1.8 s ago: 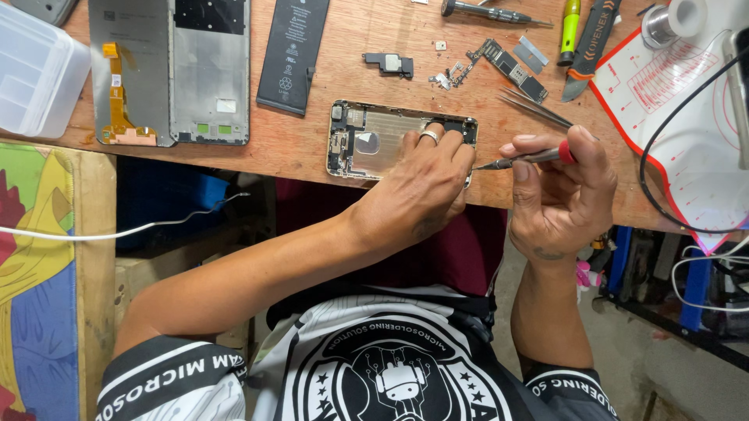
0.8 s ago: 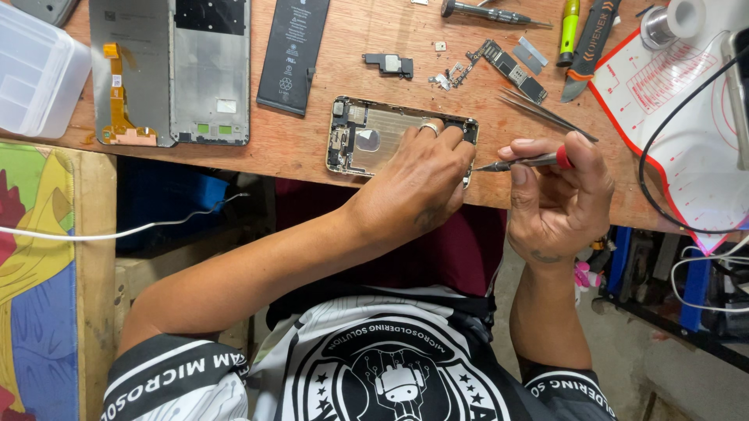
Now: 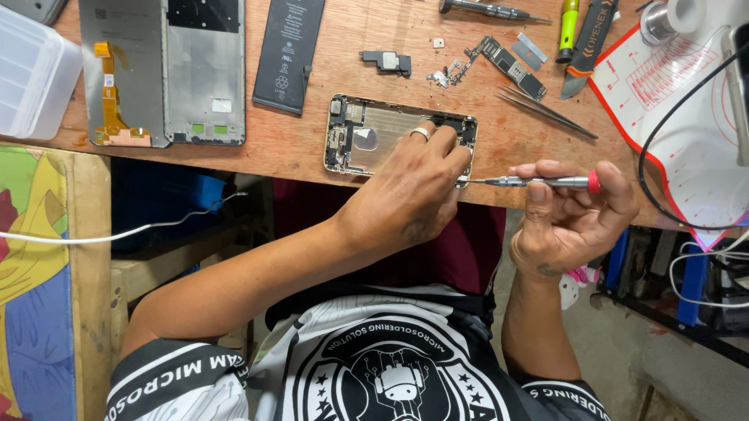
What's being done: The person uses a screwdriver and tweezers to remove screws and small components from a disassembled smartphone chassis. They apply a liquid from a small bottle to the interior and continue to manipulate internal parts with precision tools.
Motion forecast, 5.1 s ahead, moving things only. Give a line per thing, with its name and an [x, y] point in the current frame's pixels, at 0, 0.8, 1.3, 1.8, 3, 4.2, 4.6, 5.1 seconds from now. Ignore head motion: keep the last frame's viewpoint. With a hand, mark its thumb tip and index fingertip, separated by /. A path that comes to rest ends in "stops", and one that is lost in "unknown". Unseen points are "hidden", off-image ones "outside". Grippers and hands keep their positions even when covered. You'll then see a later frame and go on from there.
red-capped precision screwdriver: [536, 181] [530, 197] [536, 192] [531, 193] [533, 135] [520, 96] [525, 93] [528, 94]
left hand: [451, 191]/[455, 170] [455, 183]/[454, 170] [457, 188]/[455, 172] [455, 169]/[449, 160] [458, 193]/[464, 107] [437, 134]/[428, 110] [435, 134]/[429, 120] [425, 124]/[423, 120]
right hand: [537, 181]/[600, 173] [532, 194]/[582, 204] [539, 188]/[597, 203] [530, 193]/[577, 201] [518, 134]/[585, 99] [491, 103]/[562, 48] [497, 103]/[576, 41] [496, 101]/[581, 39]

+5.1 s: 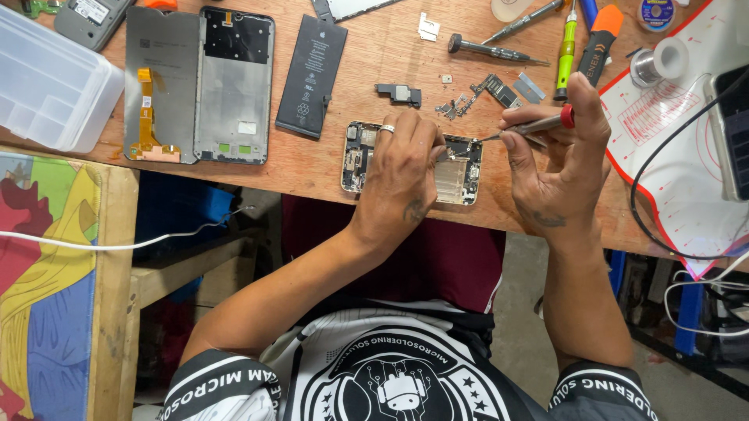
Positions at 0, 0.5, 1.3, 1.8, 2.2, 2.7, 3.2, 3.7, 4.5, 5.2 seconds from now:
red-capped precision screwdriver: [530, 127] [520, 128] [523, 126] [467, 140] [485, 142] [490, 140] [492, 140] [575, 147] [545, 191] [545, 177]
left hand: [437, 151]/[436, 147] [441, 155]/[441, 143] [442, 151]/[439, 144] [435, 157]/[443, 128] [445, 162]/[429, 143] [447, 170]/[439, 161] [455, 161]/[450, 155] [463, 188]/[468, 154] [466, 200]/[467, 168] [468, 199]/[468, 171]
right hand: [501, 133]/[575, 84] [492, 137]/[561, 88] [489, 133]/[579, 89] [462, 147]/[466, 141] [484, 148]/[483, 135] [482, 144]/[483, 132] [486, 148]/[486, 133] [559, 144]/[555, 143] [534, 184]/[568, 184] [526, 168]/[562, 164]

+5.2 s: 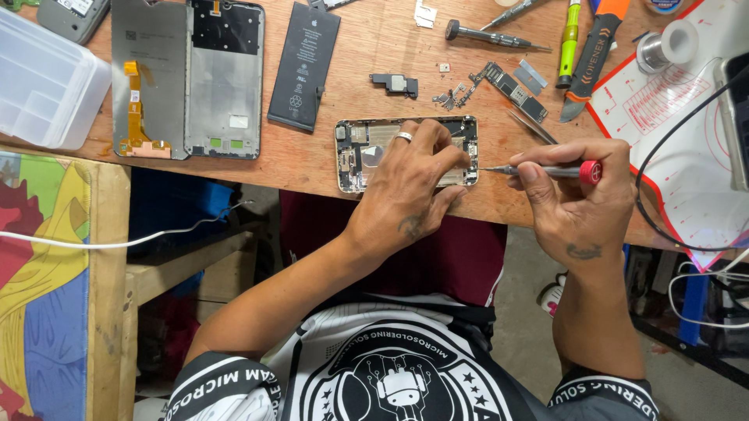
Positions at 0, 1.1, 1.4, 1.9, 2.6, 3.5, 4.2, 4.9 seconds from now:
gold smartphone chassis: [407, 154] [408, 155] [408, 154] [407, 154] [409, 153] [407, 150] [406, 148] [400, 141]
red-capped precision screwdriver: [544, 171] [543, 146] [543, 154] [540, 165] [552, 150] [503, 113] [514, 114] [514, 114]
small translucent squeeze bottle: outside outside outside outside outside outside [530, 14] [518, 122]
left hand: [464, 194]/[464, 165] [461, 195]/[464, 165] [464, 194]/[463, 165] [462, 194]/[464, 155] [460, 174]/[453, 147] [433, 132]/[429, 128] [435, 127]/[425, 130] [427, 108]/[418, 115]
right hand: [525, 161]/[562, 157] [539, 135]/[562, 124] [537, 143]/[569, 133] [531, 154]/[563, 153] [549, 145]/[581, 132] [509, 102]/[526, 90] [538, 10]/outside [508, 140]/[520, 103]

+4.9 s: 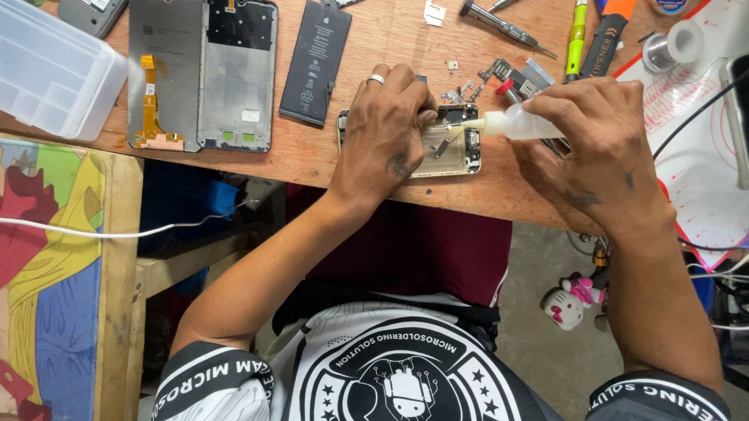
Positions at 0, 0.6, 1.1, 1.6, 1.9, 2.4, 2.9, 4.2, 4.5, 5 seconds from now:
small translucent squeeze bottle: [527, 123] [529, 118] [556, 96] outside stops
left hand: [437, 110]/[427, 118] [431, 111]/[426, 120] [432, 113]/[426, 120] [446, 151]/[433, 102] [463, 189]/[433, 94] [466, 190]/[436, 88] [465, 192]/[431, 89] stops
right hand: [516, 142]/[528, 106] [531, 135]/[541, 107] [548, 113]/[578, 74] outside [552, 18]/[573, 0] [455, 137]/[440, 108] [444, 124]/[448, 114] stops

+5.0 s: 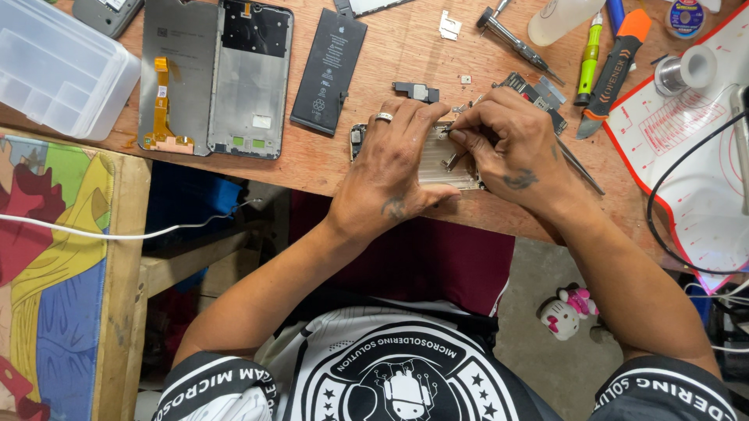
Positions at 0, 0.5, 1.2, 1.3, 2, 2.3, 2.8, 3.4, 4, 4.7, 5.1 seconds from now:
metal tweezers: [577, 165] [569, 154] [559, 142] [561, 141] [569, 169] [500, 159] [493, 156] [493, 143] [492, 138] [490, 146] [491, 145]
left hand: [471, 212]/[444, 109] [470, 209]/[446, 108] [452, 150]/[446, 142] [457, 147]/[447, 138] [449, 128]/[442, 131] stops
right hand: [457, 133]/[460, 126] [533, 120]/[525, 105] [562, 168]/[578, 146] [564, 170]/[579, 146] [571, 177]/[575, 162] [512, 174]/[514, 162] [503, 169]/[507, 160] [515, 160]/[510, 144] [526, 146]/[510, 139] [503, 156]/[503, 144] [507, 161]/[501, 145]

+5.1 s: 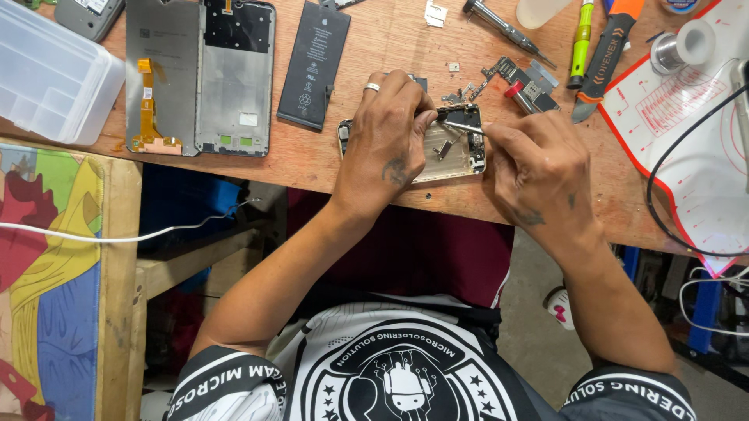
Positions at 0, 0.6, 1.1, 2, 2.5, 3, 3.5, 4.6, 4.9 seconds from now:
metal tweezers: [477, 130] [474, 130] [471, 138] [478, 134] [471, 133] [462, 135] [459, 133] stops
left hand: [435, 112]/[428, 116] [433, 113]/[427, 117] [433, 113]/[426, 114] [420, 111]/[428, 107] [465, 188]/[435, 107] [462, 191]/[432, 108] [462, 187]/[432, 106] [455, 189]/[432, 104] [465, 191]/[431, 104]
right hand: [495, 145]/[488, 129] [501, 146]/[489, 128] [486, 149]/[483, 132] [501, 146]/[500, 137] [494, 155]/[485, 136] [486, 161]/[476, 137] [483, 154]/[477, 135] [478, 166]/[468, 142] [476, 169]/[468, 141]

